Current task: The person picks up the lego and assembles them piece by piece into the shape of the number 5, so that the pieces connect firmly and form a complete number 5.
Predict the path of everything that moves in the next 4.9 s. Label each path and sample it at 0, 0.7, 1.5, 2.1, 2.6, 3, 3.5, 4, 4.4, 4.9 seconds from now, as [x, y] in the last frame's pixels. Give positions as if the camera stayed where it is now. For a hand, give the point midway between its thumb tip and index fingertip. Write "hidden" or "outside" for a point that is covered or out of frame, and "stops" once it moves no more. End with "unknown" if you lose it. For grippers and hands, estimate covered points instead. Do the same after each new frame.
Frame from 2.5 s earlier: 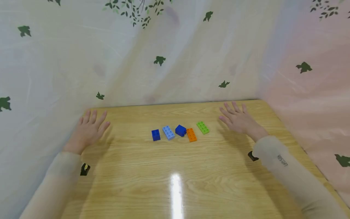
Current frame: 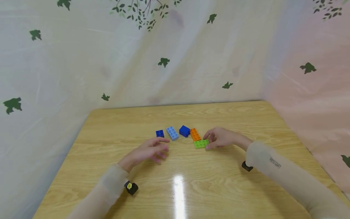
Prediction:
lime green flat lego plate: [201, 144] [186, 149] [182, 150] stops
left hand: [169, 144] [177, 148] stops
right hand: [205, 144] [192, 149] [187, 149] [187, 149] [189, 138] [189, 120] [188, 122] [186, 127] [185, 128] [184, 130]

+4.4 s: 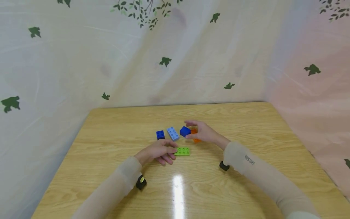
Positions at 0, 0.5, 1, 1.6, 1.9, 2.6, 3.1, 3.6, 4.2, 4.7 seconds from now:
dark blue square lego brick: [185, 131] [185, 131] [184, 132] [184, 132] [184, 132] [188, 138] [190, 145] [188, 146] stops
right hand: [186, 129] [185, 131] [185, 130] [185, 128] [185, 127] [188, 134] [189, 141] [188, 144] stops

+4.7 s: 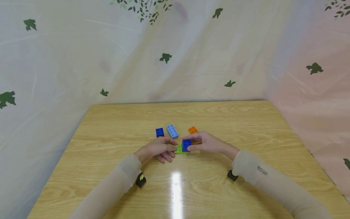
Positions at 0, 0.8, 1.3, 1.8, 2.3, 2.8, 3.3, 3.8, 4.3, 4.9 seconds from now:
light blue long lego brick: [172, 131] [172, 131] [172, 131] [172, 131] [172, 131] [172, 131] [172, 131] [173, 132] [176, 137] [176, 137]
dark blue square lego brick: [160, 132] [160, 132] [160, 132] [160, 132] [160, 132] [158, 129] [156, 125] stops
left hand: [177, 146] [178, 147] [178, 147] [177, 147] [177, 147] [173, 140] [170, 129] [172, 130] [173, 135] [175, 135]

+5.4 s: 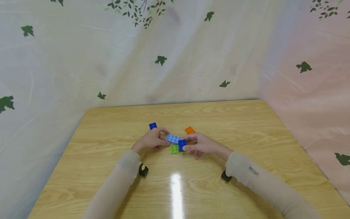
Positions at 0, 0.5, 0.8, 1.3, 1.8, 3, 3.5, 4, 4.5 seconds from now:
right hand: [182, 144] [182, 144] [182, 144] [182, 143] [185, 135] [185, 139] stops

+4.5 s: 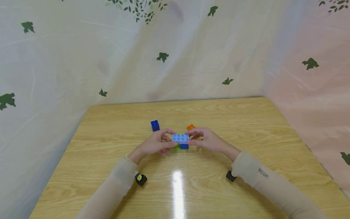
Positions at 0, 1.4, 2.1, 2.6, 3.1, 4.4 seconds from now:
left hand: [177, 139] [179, 138] [179, 139] [179, 138] [179, 138] [155, 118]

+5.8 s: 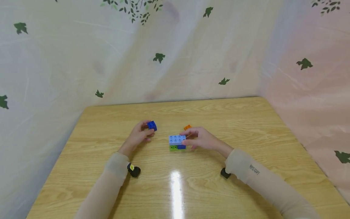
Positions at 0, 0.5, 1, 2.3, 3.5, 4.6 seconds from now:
dark blue square lego brick: [152, 126] [152, 126] [154, 127] [171, 134] stops
left hand: [153, 126] [153, 126] [154, 126] [172, 133] [174, 134] [175, 136]

